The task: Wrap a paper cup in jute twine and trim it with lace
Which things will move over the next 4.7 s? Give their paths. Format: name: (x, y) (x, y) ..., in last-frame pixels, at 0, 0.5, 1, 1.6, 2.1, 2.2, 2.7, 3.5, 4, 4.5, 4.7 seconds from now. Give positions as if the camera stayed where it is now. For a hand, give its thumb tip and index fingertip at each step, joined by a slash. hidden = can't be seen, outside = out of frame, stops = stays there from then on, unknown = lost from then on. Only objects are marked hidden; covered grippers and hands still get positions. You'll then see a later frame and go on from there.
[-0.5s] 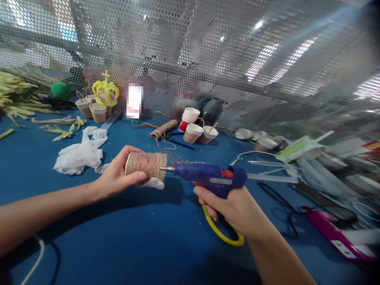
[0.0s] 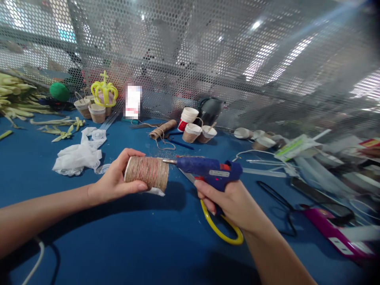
twine-wrapped paper cup: (148, 173) (146, 162) (145, 161) (149, 173) (146, 162) (145, 159) (143, 158) (147, 163) (159, 163) (158, 169) (159, 171)
blue hot glue gun: (211, 170) (210, 177) (209, 177) (210, 168) (221, 152) (216, 152) (205, 158) (201, 163) stops
white lace strip: (156, 192) (152, 180) (151, 178) (157, 193) (153, 177) (152, 174) (151, 171) (153, 175) (164, 168) (162, 170) (160, 168)
left hand: (146, 184)/(141, 158) (146, 165)/(141, 158) (146, 166)/(140, 158) (147, 186)/(143, 159) (147, 167)/(142, 155) (145, 161)/(142, 155) (143, 156)/(142, 159) (147, 158)/(147, 163) (152, 189)/(150, 161) (148, 178)/(149, 178) (147, 170)/(145, 173)
right hand: (193, 181)/(201, 195) (191, 187)/(203, 205) (190, 188)/(201, 202) (192, 178)/(199, 192) (208, 158)/(210, 165) (206, 157)/(210, 166) (203, 158)/(208, 173) (158, 183)/(156, 177) (168, 173)/(168, 174) (165, 179)/(167, 183) (167, 180)/(170, 184)

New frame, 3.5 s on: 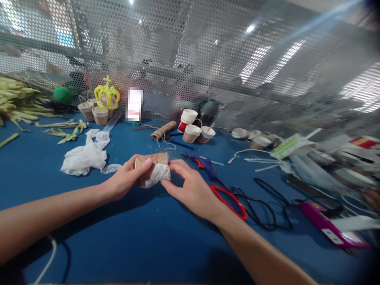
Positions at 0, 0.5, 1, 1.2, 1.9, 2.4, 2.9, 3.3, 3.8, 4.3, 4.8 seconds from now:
twine-wrapped paper cup: (153, 162) (163, 162) (163, 167) (164, 169) (165, 162) (153, 179) (147, 191) (147, 192) (146, 196) (143, 199) (142, 202)
white lace strip: (159, 173) (168, 167) (167, 168) (165, 166) (171, 167) (159, 169) (156, 179) (154, 176) (153, 181) (152, 187) (151, 193)
left hand: (153, 157)/(152, 162) (158, 186)/(155, 160) (153, 176)/(155, 176) (153, 168)/(151, 171) (160, 185)/(161, 183) (150, 156)/(144, 154) (149, 154)/(145, 155) (148, 156)/(141, 156) (151, 159)/(145, 160) (153, 166)/(147, 166) (157, 172)/(150, 172)
right hand: (163, 180)/(161, 175) (172, 172)/(172, 172) (170, 177)/(172, 181) (171, 178)/(175, 181) (175, 174)/(178, 178) (168, 188)/(171, 191) (165, 201)/(170, 205) (165, 203)/(170, 205) (164, 206)/(170, 209) (161, 210)/(168, 215) (160, 214)/(166, 217)

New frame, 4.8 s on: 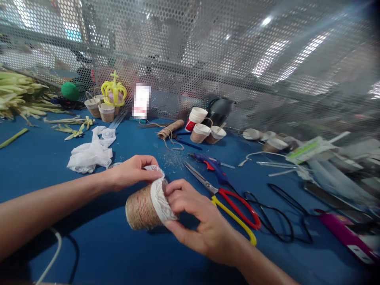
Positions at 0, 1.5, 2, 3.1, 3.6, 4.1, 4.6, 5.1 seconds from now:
twine-wrapped paper cup: (149, 207) (167, 189) (167, 193) (167, 198) (165, 182) (165, 183) (166, 180) (162, 179)
white lace strip: (159, 197) (183, 190) (184, 190) (184, 199) (180, 183) (182, 185) (180, 179) (174, 177)
left hand: (165, 174)/(158, 174) (167, 210)/(166, 177) (169, 213)/(164, 185) (171, 221)/(167, 188) (172, 191)/(163, 182) (171, 196)/(162, 181) (167, 197)/(166, 167) (168, 201)/(167, 159)
right hand: (169, 221)/(176, 226) (187, 171)/(187, 177) (192, 174)/(193, 177) (186, 175)/(180, 173) (204, 181)/(186, 170) (199, 185)/(182, 179) (202, 169)/(192, 176) (174, 193)/(180, 199)

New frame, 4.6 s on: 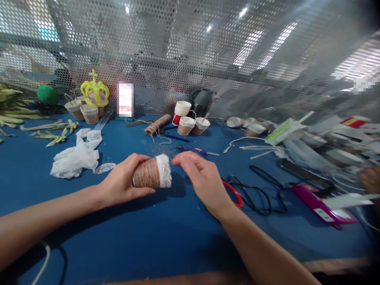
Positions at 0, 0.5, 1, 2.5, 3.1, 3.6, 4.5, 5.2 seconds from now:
twine-wrapped paper cup: (151, 173) (147, 172) (147, 173) (145, 173) (145, 171) stops
blue hot glue gun: (198, 152) (198, 152) (198, 152) (201, 155) (203, 145) (203, 160) (198, 172) (196, 167)
white lace strip: (164, 171) (157, 170) (158, 171) (154, 188) (152, 186) (153, 181) (153, 182) (152, 185)
left hand: (153, 189)/(150, 162) (154, 193)/(151, 153) (150, 186)/(153, 158) (151, 182)/(148, 168) (151, 183)/(148, 164) (149, 178)/(145, 164) (149, 175)/(145, 166) (149, 178)/(147, 166)
right hand: (181, 158)/(173, 166) (158, 184)/(164, 189) (162, 174)/(160, 164) (206, 157)/(208, 160) (199, 163)/(202, 160) (192, 174)/(191, 177) (186, 180)/(201, 190) (183, 176)/(198, 190)

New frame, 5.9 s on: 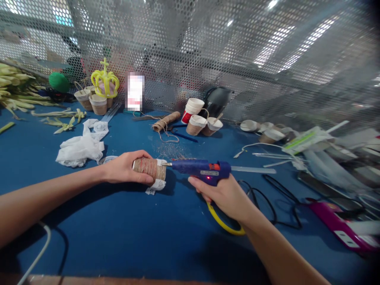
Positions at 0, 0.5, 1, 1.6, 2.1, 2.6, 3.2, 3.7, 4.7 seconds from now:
left hand: (153, 180)/(153, 164) (154, 181)/(154, 164) (154, 182)/(154, 164) (153, 181)/(153, 164) (153, 181)/(153, 164) (152, 181)/(153, 164) (153, 176)/(152, 163) (153, 170)/(152, 163) (154, 177)/(153, 163)
right hand: (188, 177)/(204, 194) (187, 178)/(203, 193) (188, 178)/(206, 195) (188, 179)/(207, 194) (186, 179)/(195, 193) (186, 182)/(196, 194) (189, 181)/(202, 193) (189, 182)/(203, 199) (191, 179)/(209, 197)

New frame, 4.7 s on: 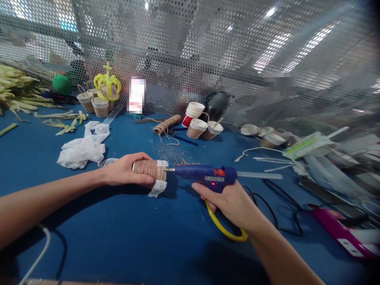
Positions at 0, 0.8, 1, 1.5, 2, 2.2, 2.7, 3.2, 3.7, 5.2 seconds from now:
twine-wrapped paper cup: (150, 169) (150, 171) (150, 169) (149, 166) (150, 169) (150, 170) (151, 166) (151, 164) (149, 157) (154, 164)
blue hot glue gun: (208, 176) (205, 173) (204, 175) (205, 178) (208, 174) (206, 176) (216, 171) (203, 174) (218, 164) (216, 161)
white lace strip: (159, 187) (159, 189) (159, 188) (159, 183) (160, 186) (161, 185) (162, 176) (163, 174) (161, 172) (168, 182)
left hand: (154, 181)/(154, 166) (154, 180)/(155, 167) (154, 178)/(155, 167) (153, 173)/(153, 165) (153, 181)/(154, 163) (153, 182)/(154, 161) (154, 179)/(153, 154) (155, 178)/(152, 154) (153, 168)/(149, 153) (158, 168)/(153, 153)
right hand: (191, 183)/(209, 202) (190, 181)/(203, 200) (189, 184)/(201, 202) (189, 185)/(202, 202) (191, 182)/(205, 201) (191, 184)/(204, 202) (196, 178)/(196, 186) (187, 182)/(207, 203) (203, 170)/(203, 182) (169, 180)/(167, 174)

